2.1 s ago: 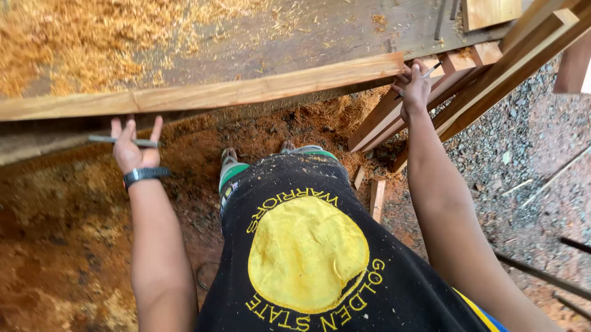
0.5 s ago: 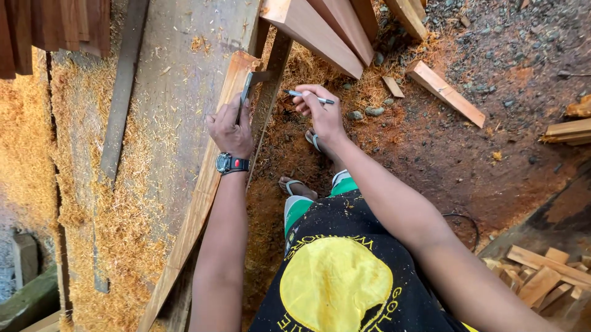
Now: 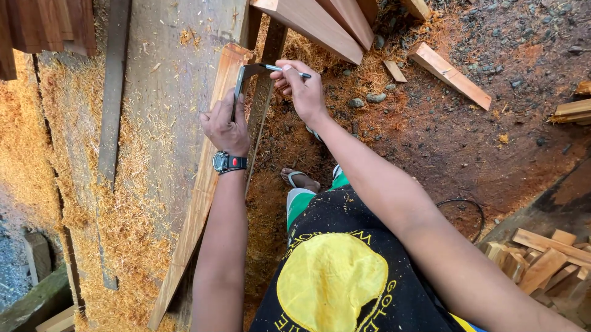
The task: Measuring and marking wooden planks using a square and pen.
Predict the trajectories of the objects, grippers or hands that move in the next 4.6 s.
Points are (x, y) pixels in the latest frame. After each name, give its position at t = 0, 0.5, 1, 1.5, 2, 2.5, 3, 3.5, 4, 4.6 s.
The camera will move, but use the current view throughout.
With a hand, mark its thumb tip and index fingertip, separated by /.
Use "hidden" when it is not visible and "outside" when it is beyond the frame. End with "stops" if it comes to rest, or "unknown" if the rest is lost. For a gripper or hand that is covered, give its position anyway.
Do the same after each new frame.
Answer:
long curved pale wooden plank: (200, 189) (200, 189) (200, 189) (200, 189) (200, 189) (200, 189) (226, 195) (230, 185) (201, 181) (200, 194)
long curved orange wooden plank: hidden hidden hidden hidden hidden hidden hidden hidden (203, 198) (197, 214)
metal try square: (244, 74) (244, 73) (246, 74) (246, 73) (232, 83) (129, 177) (126, 192) stops
pen with black cap: (284, 70) (283, 69) (283, 71) (282, 68) (339, 76) (329, 110) (286, 162) (267, 192) (184, 177) (189, 176)
left hand: (243, 96)/(235, 88) (243, 96)/(235, 87) (243, 96)/(237, 88) (243, 96)/(237, 88) (209, 114)/(213, 111) (151, 207)/(156, 205) (223, 219)/(201, 210) (228, 212)/(211, 204) (209, 211)/(200, 189) (207, 229)/(183, 211)
right hand: (285, 66)/(275, 62) (282, 65)/(273, 60) (284, 63)/(273, 61) (281, 61)/(272, 58) (334, 69)/(330, 66) (326, 105)/(322, 103) (278, 159)/(278, 151) (251, 191)/(250, 182) (203, 184)/(181, 180) (206, 189)/(170, 176)

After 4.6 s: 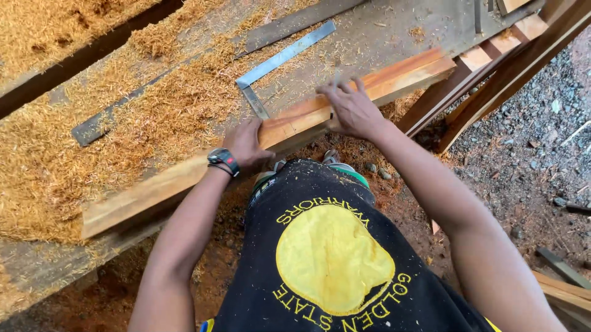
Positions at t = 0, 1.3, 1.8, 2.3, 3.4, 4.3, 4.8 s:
long curved pale wooden plank: (272, 127) (271, 146) (274, 144) (259, 139) (250, 142) (137, 138) (137, 138)
long curved orange wooden plank: (277, 138) (277, 154) (280, 152) (266, 148) (265, 156) stops
metal try square: (274, 62) (274, 62) (274, 62) (274, 62) (274, 62) (275, 67) (274, 86)
pen with black cap: (331, 103) (326, 150) (325, 149) (326, 101) (357, 135) (390, 193) (394, 182)
left hand: (272, 157)/(263, 126) (278, 163)/(274, 138) (278, 164)/(271, 138) (267, 159)/(262, 127) (262, 152)/(255, 131) (267, 97)/(248, 99) (284, 115)/(277, 98)
right hand: (327, 125)/(316, 90) (316, 142)/(317, 140) (315, 142)/(313, 140) (333, 132)/(320, 100) (333, 140)/(343, 128) (379, 181)/(382, 178) (383, 173)/(382, 174)

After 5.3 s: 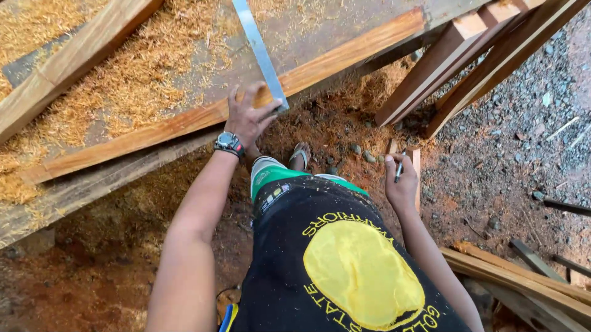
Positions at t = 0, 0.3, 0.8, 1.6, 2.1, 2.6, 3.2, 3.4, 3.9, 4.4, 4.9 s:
metal try square: (262, 57) (270, 69) (274, 73) (269, 70) (266, 68) (257, 57) (260, 52) (231, 72) (235, 81) (250, 87) (245, 80)
pen with black cap: (399, 169) (390, 174) (383, 173) (304, 96) (309, 106) (303, 101) (321, 102) (328, 81) (251, 64) (237, 71) (236, 78)
left hand: (279, 113)/(281, 100) (278, 115)/(281, 100) (278, 118)/(282, 100) (276, 117)/(281, 99) (275, 117)/(281, 100) (276, 114)/(281, 99) (275, 116)/(280, 101) (247, 120)/(242, 116) (265, 99)/(277, 101) (273, 95)/(280, 90) (273, 95)/(278, 88)
right hand: (390, 155)/(390, 155) (378, 162)/(379, 162) (373, 161)/(371, 165) (297, 92)/(292, 86) (295, 100)/(296, 108) (289, 95)/(287, 96) (307, 101)/(302, 97) (319, 86)/(313, 77) (241, 68)/(244, 79) (229, 83)/(239, 89) (231, 96)/(241, 95)

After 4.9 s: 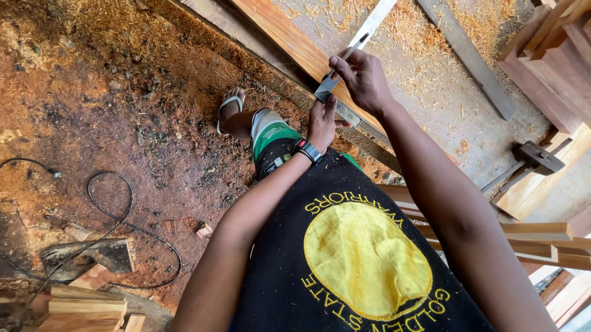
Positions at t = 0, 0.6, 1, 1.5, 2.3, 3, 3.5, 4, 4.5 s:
long curved orange wooden plank: (307, 55) (307, 55) (307, 55) (307, 55) (292, 49) (324, 89) (299, 66) stops
metal try square: (344, 63) (342, 63) (343, 62) (340, 66) (239, 39) outside (287, 26) (295, 21) (291, 36)
pen with black cap: (349, 53) (344, 53) (342, 52) (345, 47) (343, 70) (360, 100) (275, 156) (265, 153) (274, 143)
left hand: (334, 96)/(338, 95) (333, 96)/(337, 91) (333, 96)/(337, 99) (332, 97)/(336, 102) (233, 101)/(234, 95) (207, 9)/outside (250, 68)/(262, 68) (257, 66)/(280, 54) (259, 71)/(280, 58)
right hand: (330, 58)/(331, 67) (326, 58)/(328, 69) (325, 60)/(330, 71) (333, 51)/(338, 61) (312, 99)/(331, 68) (329, 108)/(355, 89) (263, 140)/(281, 139) (261, 139)/(268, 137) (277, 128)/(278, 120)

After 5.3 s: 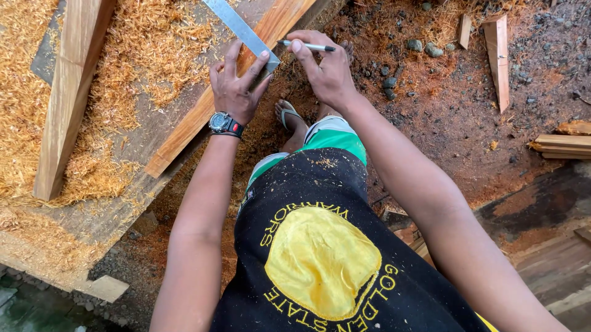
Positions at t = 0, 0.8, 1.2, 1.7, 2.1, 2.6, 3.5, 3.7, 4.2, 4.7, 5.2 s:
metal try square: (246, 35) (239, 28) (238, 27) (238, 28) (252, 13) outside outside outside (264, 0) outside outside
pen with black cap: (307, 46) (288, 48) (292, 48) (292, 54) (345, 59) (366, 51) (360, 36) (339, 20) (325, 20) (321, 17) (369, 19)
left hand: (271, 75)/(265, 51) (270, 75)/(266, 53) (269, 76)/(266, 53) (269, 77)/(266, 54) (284, 64)/(279, 39) (294, 53)/(290, 25) (295, 53)/(290, 25) (293, 53)/(289, 25) (293, 53)/(292, 25) (293, 54)/(292, 27) (299, 49)/(280, 33)
right hand: (293, 43)/(286, 39) (273, 50)/(268, 44) (276, 52)/(277, 52) (279, 58)/(280, 58) (333, 55)/(326, 57) (356, 45)/(347, 44) (347, 30)/(338, 24) (327, 15)/(316, 10) (309, 17)/(306, 21) (306, 14)/(302, 20) (359, 23)/(344, 41)

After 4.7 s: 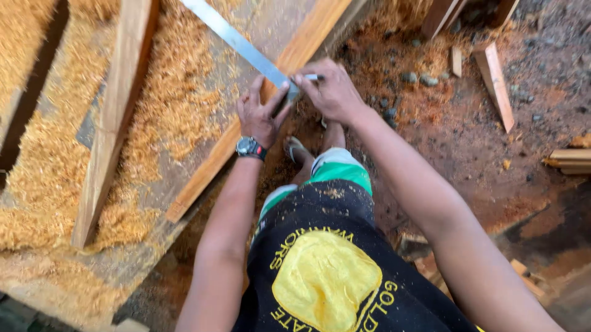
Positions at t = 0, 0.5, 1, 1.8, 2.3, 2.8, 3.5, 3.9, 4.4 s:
metal try square: (249, 53) (251, 55) (236, 53) (168, 18) (246, 5) (268, 30) (274, 31) stops
pen with black cap: (309, 77) (350, 76) outside outside outside outside outside stops
left hand: (290, 104)/(287, 84) (294, 101)/(277, 90) (250, 48)/(246, 52) (188, 39)/(187, 42) (257, 17)/outside (273, 37)/(265, 30) stops
right hand: (296, 77)/(293, 80) (342, 80)/(331, 94) outside outside outside outside outside outside outside

